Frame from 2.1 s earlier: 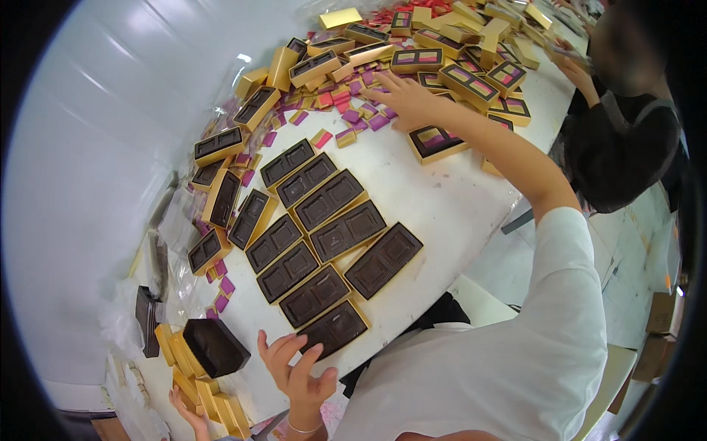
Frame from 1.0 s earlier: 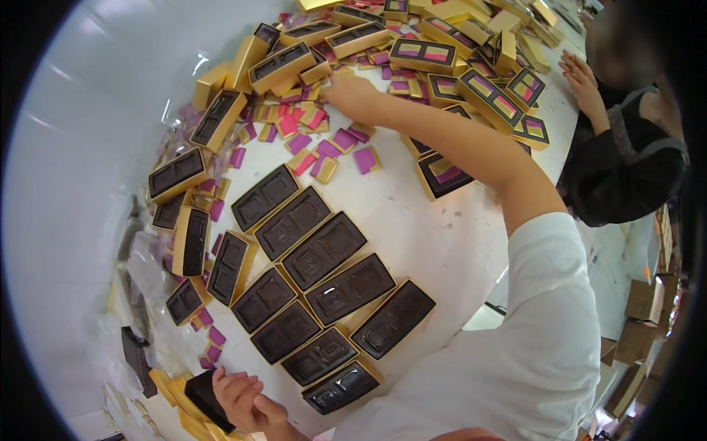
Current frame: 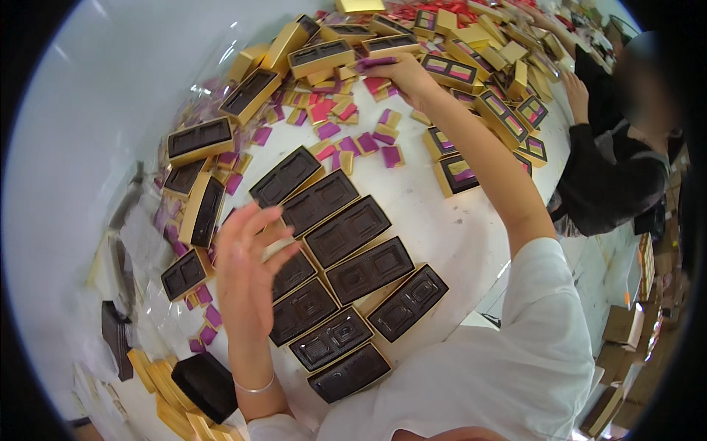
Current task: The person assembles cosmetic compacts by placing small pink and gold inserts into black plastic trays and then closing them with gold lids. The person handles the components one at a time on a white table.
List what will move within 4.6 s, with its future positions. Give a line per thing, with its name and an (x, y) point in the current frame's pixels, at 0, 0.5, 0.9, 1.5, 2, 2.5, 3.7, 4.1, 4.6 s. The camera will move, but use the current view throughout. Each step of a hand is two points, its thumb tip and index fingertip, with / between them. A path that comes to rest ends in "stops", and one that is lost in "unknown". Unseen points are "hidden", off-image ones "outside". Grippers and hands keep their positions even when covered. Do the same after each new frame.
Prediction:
purple and gold square insert: hidden hidden (235, 199) (269, 193) (266, 186) (272, 182) (279, 186) stops
purple and gold square insert: hidden hidden (210, 240) (230, 245) (211, 242) (212, 243) (317, 207) (311, 209) (311, 209)
bunch of purple and gold inserts: (373, 64) (247, 245) (231, 267) (244, 279) (232, 273) (234, 275) (262, 283) (271, 279) (293, 289)
left hand: (228, 247)/(251, 209) (223, 221)/(241, 209) (215, 231)/(237, 222) (242, 239)/(265, 254) (221, 230)/(246, 242) (224, 233)/(250, 241) (260, 238)/(285, 242) (249, 230)/(289, 234) (277, 239)/(316, 239)
right hand: (362, 77)/(355, 69) (255, 237)/(216, 224) (246, 193)/(244, 187) (291, 203)/(277, 198) (277, 203)/(281, 185) (279, 181)/(278, 175) (325, 211)/(314, 206) (318, 246)/(298, 228) (317, 293)/(296, 262)

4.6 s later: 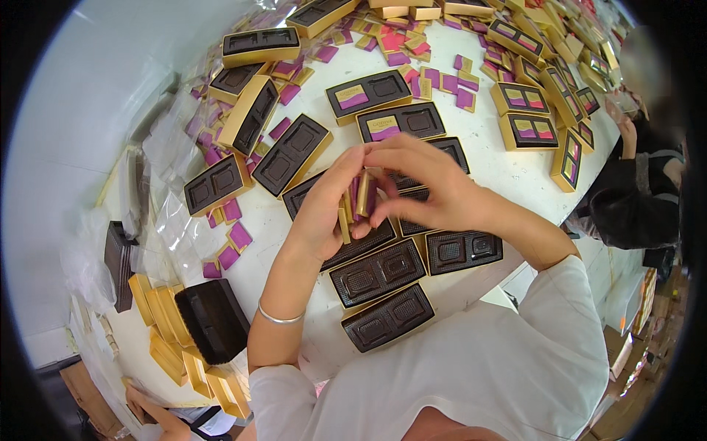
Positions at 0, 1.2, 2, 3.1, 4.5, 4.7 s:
purple and gold square insert: (365, 195) (404, 178) (398, 166) (406, 174) (414, 167) (414, 167)
purple and gold square insert: hidden hidden (345, 193) hidden (436, 232) (437, 228)
bunch of purple and gold inserts: (353, 205) (365, 223) (337, 204) hidden hidden hidden
left hand: (350, 143)/(387, 155) (396, 179)/(397, 187) (338, 141)/(373, 158) (397, 204)/(399, 189) (427, 239)/(431, 211) (423, 232)/(423, 206)
right hand: (382, 212)/(370, 170) (414, 200)/(408, 172) (411, 181)/(394, 169) (413, 183)/(405, 174) (446, 262)/(446, 235) (443, 248)/(442, 226)

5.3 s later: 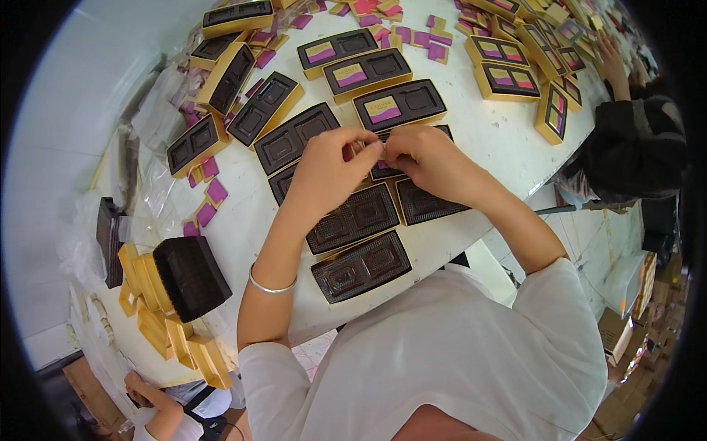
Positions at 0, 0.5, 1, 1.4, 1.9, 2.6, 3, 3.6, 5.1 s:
pink and gold square insert: (367, 174) (372, 188) (377, 195) (390, 140) (359, 44) (344, 43) stops
purple and gold square insert: hidden (352, 211) (348, 217) (329, 181) (307, 140) (299, 134) (387, 186) hidden (421, 203)
left hand: (376, 144)/(372, 137) (340, 109)/(404, 139) (369, 123)/(424, 162) (385, 124)/(391, 152) (307, 68)/(353, 84) (289, 67)/(338, 69) (347, 88)/(391, 91) (363, 181)/(384, 165) (418, 244)/(420, 227)
right hand: (396, 164)/(397, 161) (392, 185)/(379, 160) (401, 178)/(393, 161) (406, 144)/(396, 121) (368, 49)/(359, 39) (352, 48)/(343, 38) (405, 164)/(388, 146) (462, 232)/(457, 222) (437, 217)/(427, 208)

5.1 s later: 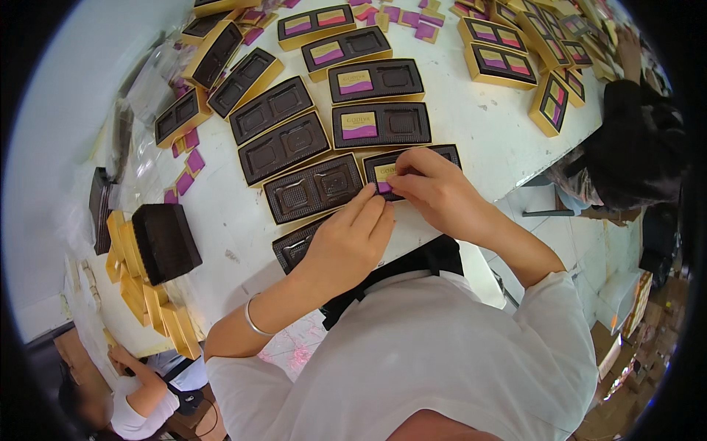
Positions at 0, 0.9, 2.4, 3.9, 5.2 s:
purple and gold square insert: (432, 19) (426, 19) (214, 79) (238, 82) (238, 82)
purple and gold square insert: hidden hidden hidden (246, 16) (237, 121)
left hand: (385, 223)/(387, 205) (296, 111)/(302, 110) (207, 81)/(208, 81) (231, 102)/(221, 87) (249, 136)/(243, 111)
right hand: (407, 196)/(396, 185) (432, 32)/(431, 26) (227, 91)/(202, 75) (269, 18)/(270, 15) (261, 124)/(260, 117)

